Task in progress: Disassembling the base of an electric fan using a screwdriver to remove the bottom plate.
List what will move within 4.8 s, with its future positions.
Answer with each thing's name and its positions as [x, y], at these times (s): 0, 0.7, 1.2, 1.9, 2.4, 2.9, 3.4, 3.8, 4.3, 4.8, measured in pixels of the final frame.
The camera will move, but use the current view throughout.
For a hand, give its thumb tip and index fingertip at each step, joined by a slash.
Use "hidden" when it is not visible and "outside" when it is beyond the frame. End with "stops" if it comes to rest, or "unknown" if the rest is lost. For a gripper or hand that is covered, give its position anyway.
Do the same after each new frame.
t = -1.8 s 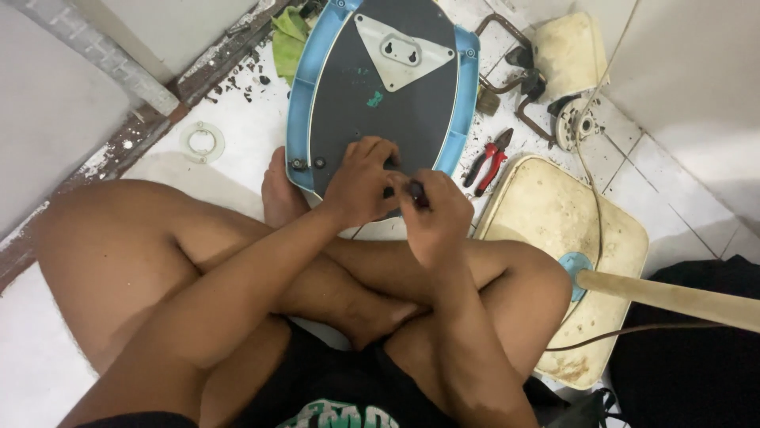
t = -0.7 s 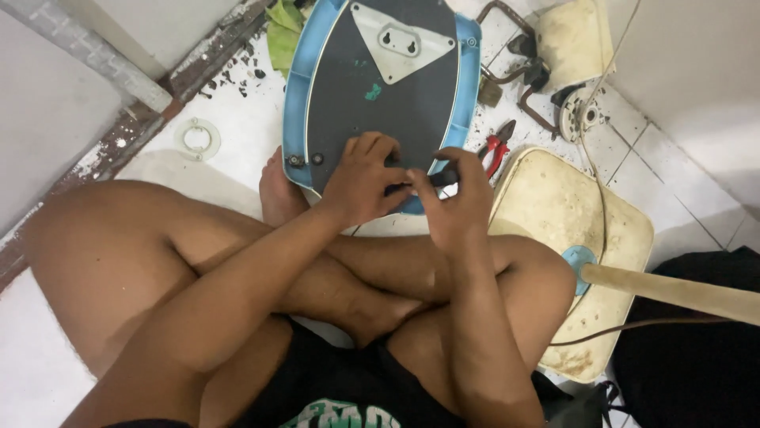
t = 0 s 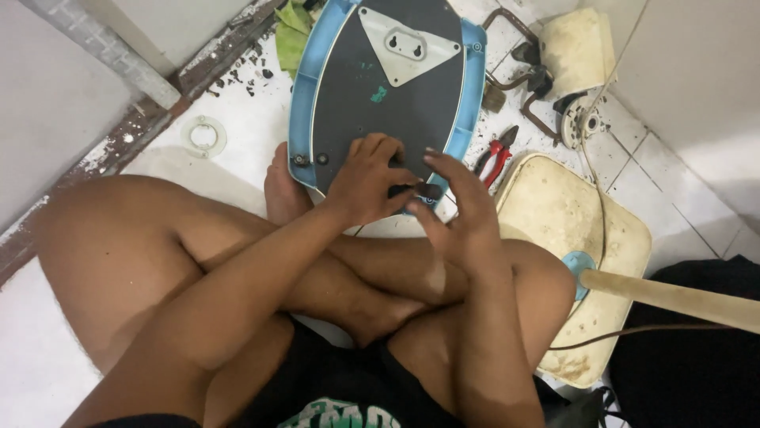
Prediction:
black-handled screwdriver: [426, 190] [424, 179] [429, 182] [531, 161] [478, 140] stops
left hand: [411, 194]/[409, 187] [412, 194]/[407, 188] [414, 194]/[409, 187] [401, 175]/[401, 173] [225, 21]/[232, 5] [273, 41]/[273, 33] outside [357, 4]/outside [361, 8]/[360, 5] [371, 11]/outside
right hand: [407, 202]/[426, 161] [422, 182]/[420, 162] [419, 188]/[428, 161] [535, 144]/[538, 141] [455, 136]/[461, 136] stops

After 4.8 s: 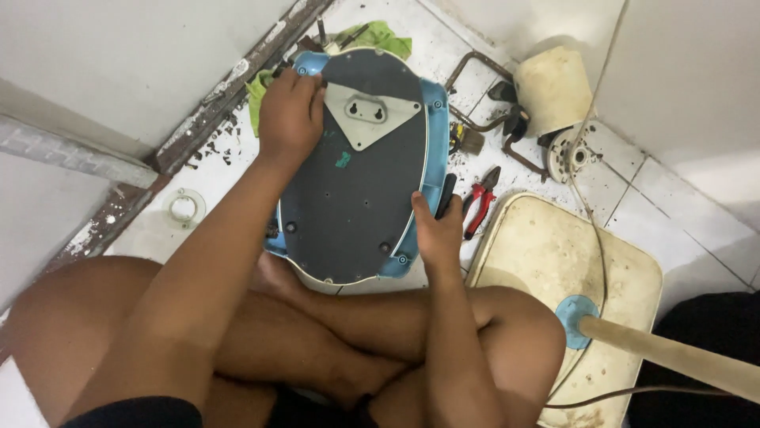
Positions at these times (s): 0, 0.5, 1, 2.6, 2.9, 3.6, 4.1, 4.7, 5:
blue oval fan base with dark bottom plate: [354, 164] [354, 175] [355, 164] [363, 155] [367, 155] [364, 157] [354, 159] [351, 162] [348, 167]
black-handled screwdriver: [444, 200] [441, 205] [433, 204] [446, 194] [448, 192] [450, 179] [433, 181] outside [384, 26]
right hand: [419, 197]/[427, 201] [411, 196]/[429, 201] [404, 199]/[424, 198] [421, 199]/[445, 196] [421, 195]/[447, 196] [423, 190]/[451, 181] [414, 197]/[448, 185] [395, 8]/outside [373, 34]/[390, 13]

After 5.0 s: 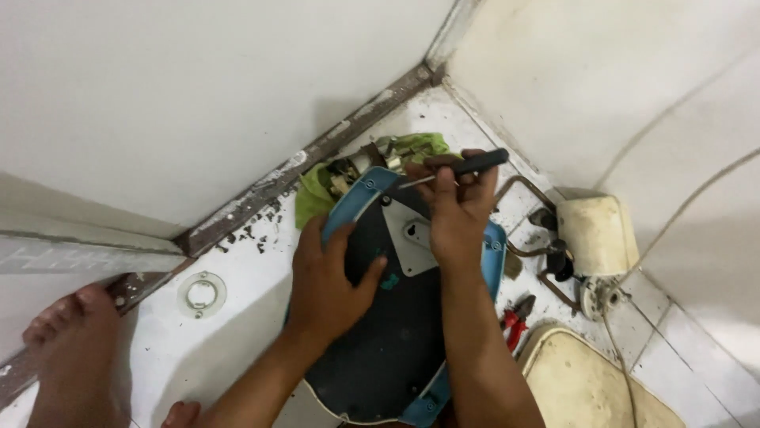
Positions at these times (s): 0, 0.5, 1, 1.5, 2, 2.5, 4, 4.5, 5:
black-handled screwdriver: [458, 168] [454, 189] [440, 182] [426, 186] [419, 187] [416, 190] [398, 194] [387, 197] [404, 194]
left hand: [383, 263]/[356, 224] [395, 207]/[390, 199] [392, 211]/[387, 201] [391, 212]/[386, 202] [388, 213]/[384, 202] [387, 214]/[383, 201] [385, 211]/[378, 198] stops
right hand: [446, 173]/[466, 156] [441, 191]/[467, 171] [420, 186]/[485, 152] [407, 193]/[456, 161] [402, 195]/[443, 160] [406, 179]/[434, 160] [391, 185]/[419, 173] [418, 195]/[400, 163] [402, 184]/[419, 173]

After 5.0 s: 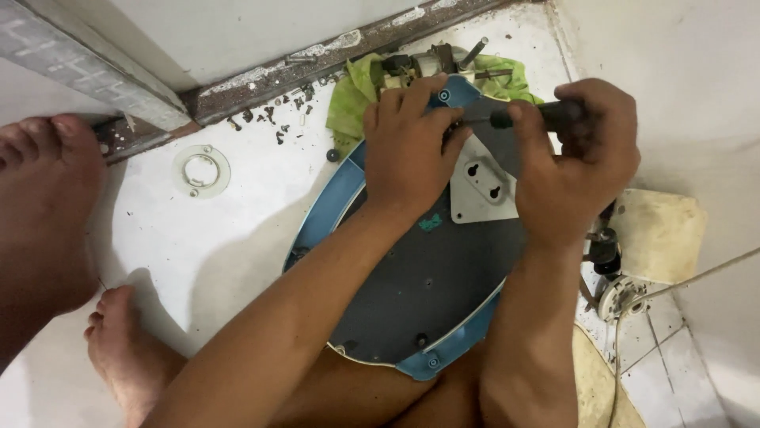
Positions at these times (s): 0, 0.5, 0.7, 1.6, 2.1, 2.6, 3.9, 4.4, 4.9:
blue oval fan base with dark bottom plate: [427, 229] [424, 232] [433, 235] [449, 235] [453, 246] [440, 233] [431, 234] stops
black-handled screwdriver: [520, 117] [517, 118] [521, 138] [555, 137] [570, 137] [590, 253] [542, 296] [541, 293] [549, 280]
small black rubber foot: [456, 125] hidden hidden hidden [467, 141] [443, 127] stops
small black rubber foot: [332, 156] [332, 156] hidden hidden hidden hidden hidden [541, 220] [543, 207]
left hand: [462, 129]/[455, 113] [457, 136]/[459, 118] [461, 141]/[461, 125] [480, 129]/[473, 125] [470, 168]/[477, 130] [368, 246]/[338, 188] [337, 145]/[337, 142] [524, 224]/[543, 211] [536, 209]/[546, 199]
right hand: [518, 102]/[563, 91] [493, 109]/[560, 100] [492, 124]/[521, 87] [495, 114]/[543, 108] [548, 123]/[628, 107] [577, 232]/[570, 238] [527, 277]/[521, 282] [519, 279]/[538, 272] [523, 268]/[555, 264]

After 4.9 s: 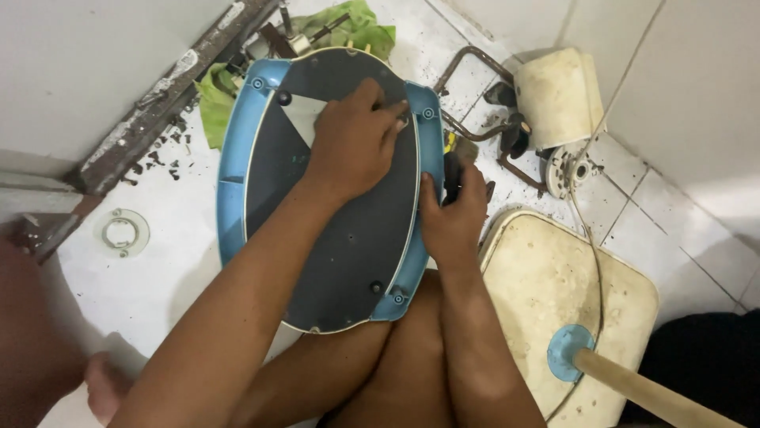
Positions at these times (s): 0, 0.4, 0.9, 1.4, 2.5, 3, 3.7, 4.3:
small black rubber foot: [401, 119] [399, 114] [401, 103] [401, 111] [408, 118] [404, 119] [407, 124] [407, 126]
left hand: [396, 124]/[404, 110] [394, 113]/[402, 110] [396, 109]/[405, 93] [400, 116]/[403, 109] [403, 125]/[414, 112] [397, 118]/[401, 113] [399, 127]/[408, 120] [405, 133]/[411, 119]

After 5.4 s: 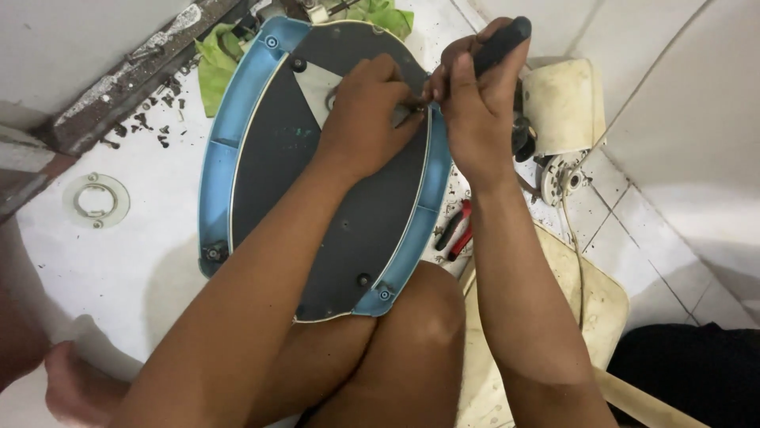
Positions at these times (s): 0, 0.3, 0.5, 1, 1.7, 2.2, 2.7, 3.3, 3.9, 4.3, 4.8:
blue oval fan base with dark bottom plate: [327, 172] [325, 171] [326, 171] [326, 169] [320, 174] [321, 169] [323, 169] [324, 169] [330, 167] [333, 167] [319, 186]
black-handled screwdriver: [481, 59] [468, 66] [456, 74] [456, 77] [436, 87] [438, 92] [451, 75] [460, 73] [442, 74] [530, 96] [424, 122]
small black rubber foot: [420, 107] [419, 108] [418, 108] [417, 109] [421, 104] [424, 103] [426, 105] [419, 101] [412, 98] [405, 98] [399, 118]
left hand: [417, 118]/[409, 112] [415, 117]/[409, 109] [416, 116]/[410, 110] [418, 116]/[412, 109] [430, 109]/[429, 106] [423, 109]/[428, 103] [421, 112]/[428, 104] [412, 109]/[418, 88] [411, 106]/[414, 89] [415, 109]/[418, 71] [224, 139]/[229, 110]
right hand: [458, 60]/[481, 33] [487, 63]/[473, 25] [448, 71]/[449, 42] [481, 67]/[468, 29] [464, 94]/[435, 43] [456, 90]/[449, 73] [443, 68]/[470, 50] [442, 52]/[483, 75] [441, 78]/[466, 39] [517, 80]/[551, 69] [410, 124]/[442, 74]

